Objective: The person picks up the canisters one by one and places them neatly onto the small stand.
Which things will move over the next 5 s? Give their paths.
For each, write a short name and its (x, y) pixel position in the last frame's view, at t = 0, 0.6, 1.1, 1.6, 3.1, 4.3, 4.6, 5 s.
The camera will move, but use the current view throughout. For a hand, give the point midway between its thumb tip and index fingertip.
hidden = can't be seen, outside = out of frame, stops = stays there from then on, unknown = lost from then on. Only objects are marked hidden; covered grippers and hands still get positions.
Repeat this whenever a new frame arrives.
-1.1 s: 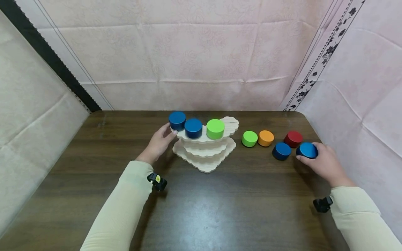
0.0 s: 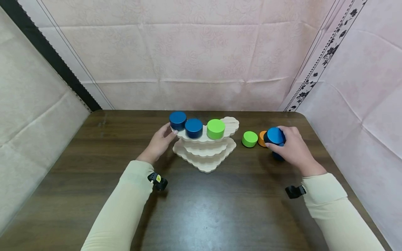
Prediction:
blue round canister: (274, 137) (255, 129) (243, 123) (237, 121) (233, 120) stops
right hand: (271, 135) (251, 128) (239, 123) (233, 122) (229, 119) (260, 130) (266, 135) (272, 139)

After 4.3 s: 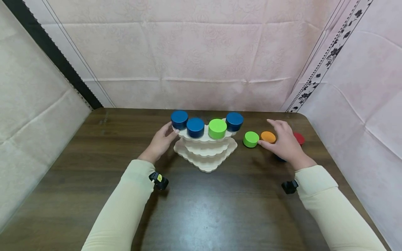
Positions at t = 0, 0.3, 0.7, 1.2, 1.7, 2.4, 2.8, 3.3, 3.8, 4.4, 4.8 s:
blue round canister: hidden (282, 149) (282, 149) (282, 149) (284, 151) (284, 151) (284, 151) (283, 151) (279, 149) (264, 148) (252, 147)
right hand: (262, 130) (268, 135) (274, 140) (279, 145) (280, 148) (282, 150) (280, 151) (279, 151) (275, 149) (261, 148) (250, 147)

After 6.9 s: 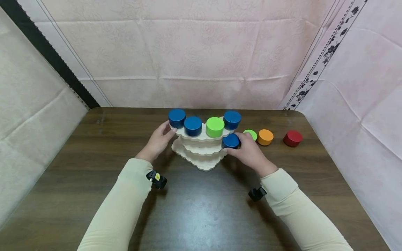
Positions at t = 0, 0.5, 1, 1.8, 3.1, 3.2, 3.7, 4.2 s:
blue round canister: (231, 142) (228, 143) (227, 142) (222, 141) stops
right hand: (228, 142) (224, 142) (226, 144) (226, 141) (244, 138) (249, 137) (271, 132) (290, 131)

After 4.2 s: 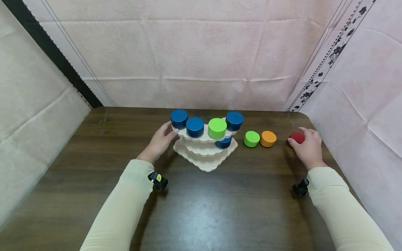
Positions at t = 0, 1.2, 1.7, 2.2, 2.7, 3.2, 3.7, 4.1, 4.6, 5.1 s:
red round canister: (296, 139) (297, 139) (297, 139) (298, 139) (291, 137) (280, 137) (266, 140) (255, 143) (240, 148) (228, 152)
right hand: (293, 133) (296, 140) (295, 142) (296, 140) (288, 138) (277, 138) (263, 141) (251, 145) (236, 149) (226, 152)

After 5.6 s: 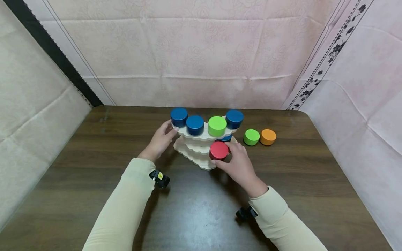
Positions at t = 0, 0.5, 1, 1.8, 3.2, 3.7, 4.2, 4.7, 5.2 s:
red round canister: (219, 152) (211, 150) (208, 150) (205, 148) (201, 145) stops
right hand: (216, 153) (208, 152) (205, 153) (202, 150) (206, 148) (225, 146) (245, 143) (259, 139) (267, 137)

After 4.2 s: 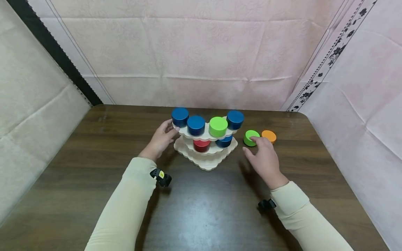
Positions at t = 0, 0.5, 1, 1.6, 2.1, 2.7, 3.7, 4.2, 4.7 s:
orange round canister: (269, 136) (269, 136) (268, 138) (268, 137) (268, 137) (272, 137) (271, 142) (264, 145) (250, 150)
right hand: (245, 144) (259, 140) (267, 138) (269, 137) (267, 138) (270, 138) (269, 143) (262, 147) (249, 151)

